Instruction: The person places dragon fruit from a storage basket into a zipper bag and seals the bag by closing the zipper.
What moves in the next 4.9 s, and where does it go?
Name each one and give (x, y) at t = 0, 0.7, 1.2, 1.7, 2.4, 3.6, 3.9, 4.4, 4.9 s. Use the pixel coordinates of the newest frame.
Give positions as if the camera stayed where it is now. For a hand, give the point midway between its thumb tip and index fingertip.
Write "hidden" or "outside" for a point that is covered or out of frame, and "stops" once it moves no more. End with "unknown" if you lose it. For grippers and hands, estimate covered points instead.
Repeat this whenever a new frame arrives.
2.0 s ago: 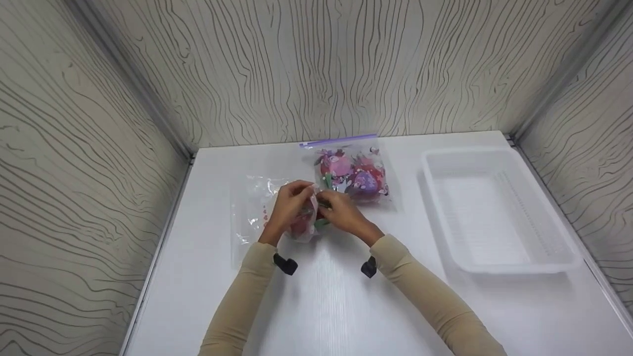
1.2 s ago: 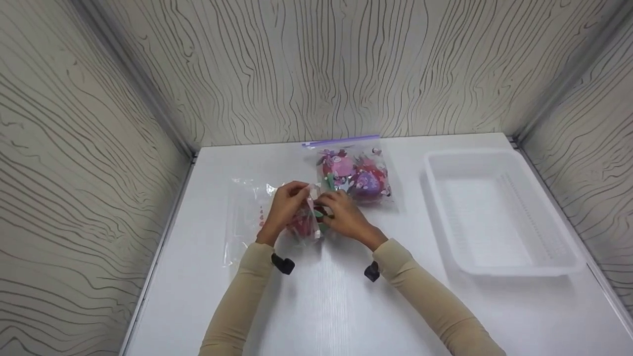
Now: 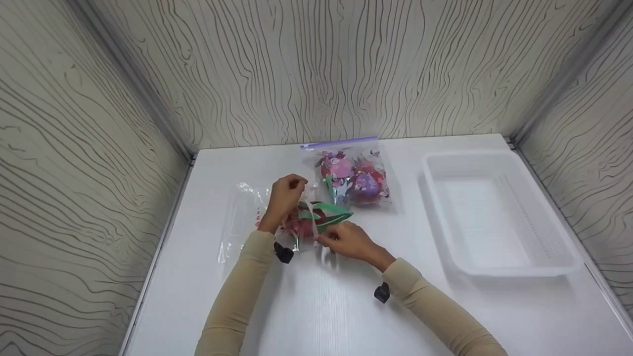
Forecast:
clear zipper bag with pink seal: (271, 222) (273, 224) (275, 227) (280, 230) (290, 236) (308, 239) (313, 227) (320, 219) (325, 214)
red dragon fruit with green leaves: (308, 222) (309, 221) (311, 224) (311, 223) (312, 222) (310, 227) (315, 226) (318, 222) (320, 218)
left hand: (313, 191) (322, 189) (319, 192) (316, 193) (314, 193) (298, 186) (291, 183) (286, 186) (286, 186)
right hand: (329, 251) (327, 257) (331, 259) (337, 252) (342, 246) (361, 223) (368, 217) (377, 209) (383, 201)

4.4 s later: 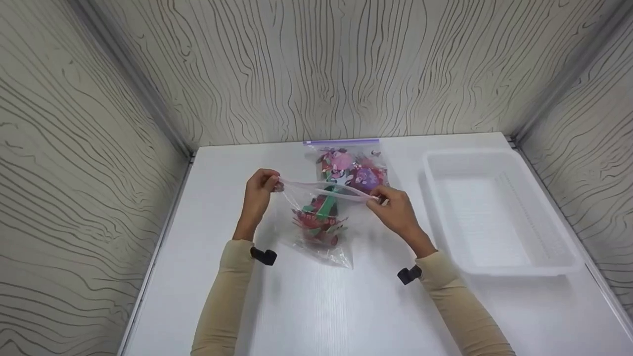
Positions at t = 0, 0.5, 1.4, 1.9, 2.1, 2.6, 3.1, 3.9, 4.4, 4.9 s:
clear zipper bag with pink seal: (320, 218) (325, 212) (330, 204) (334, 203) (334, 203) (334, 204) (335, 204) stops
red dragon fruit with green leaves: (318, 221) (321, 216) (324, 218) (330, 218) (331, 218) (330, 220) (327, 219) (328, 219) (333, 219) (333, 221)
left hand: (286, 184) (286, 184) (283, 180) (285, 182) (286, 183) (288, 182) (289, 179) (357, 160) (385, 161) (392, 163)
right hand: (377, 208) (383, 199) (388, 180) (396, 175) stops

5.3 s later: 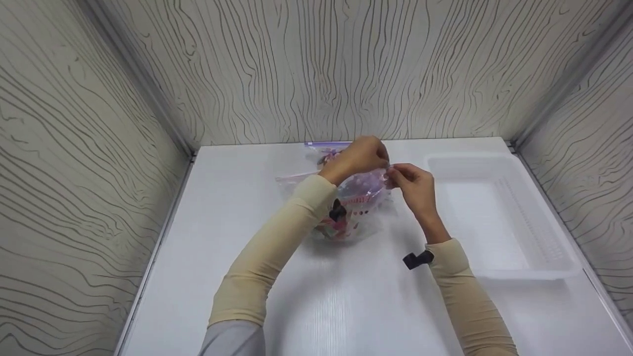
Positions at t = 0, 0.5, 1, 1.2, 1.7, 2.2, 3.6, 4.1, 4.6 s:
left hand: (395, 173) (396, 173) (395, 173) (392, 174) (383, 172) (377, 173) (355, 174) (349, 174) (340, 174)
right hand: (397, 178) (396, 178) (396, 177) (396, 177) (398, 175) (400, 175) (408, 175) (412, 174) (414, 175)

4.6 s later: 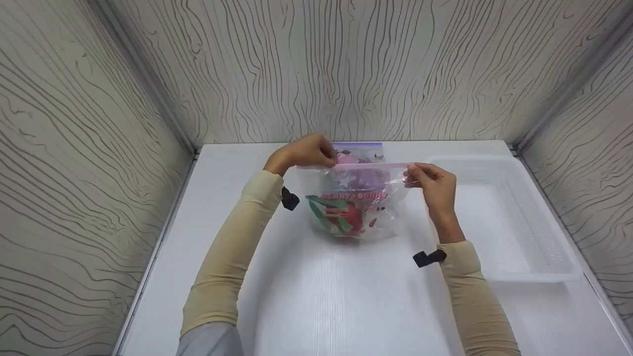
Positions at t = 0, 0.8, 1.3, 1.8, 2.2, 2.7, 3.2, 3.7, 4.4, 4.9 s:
left hand: (343, 173) (331, 172) (321, 171) (318, 170) (318, 169) (318, 169) (320, 167) (326, 202) (339, 223) (339, 225)
right hand: (416, 175) (419, 175) (420, 174) (420, 174) (420, 176) (397, 196) (391, 206) (390, 205) (394, 204) (386, 216)

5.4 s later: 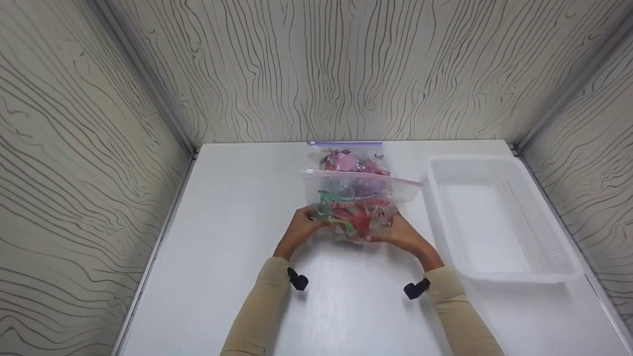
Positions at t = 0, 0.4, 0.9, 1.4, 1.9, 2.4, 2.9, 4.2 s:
clear zipper bag with pink seal: (357, 205) (355, 199) (349, 196) (338, 189) (327, 177) (302, 168) (288, 164) (283, 177)
red dragon fruit with green leaves: (351, 218) (349, 218) (343, 218) (332, 211) (323, 198) (303, 191) (288, 187) (283, 194)
left hand: (339, 223) (337, 221) (335, 221) (323, 213) (314, 206) (294, 198) (275, 192) (270, 199)
right hand: (380, 225) (379, 222) (373, 220) (365, 211) (356, 198) (339, 189) (326, 187) (317, 194)

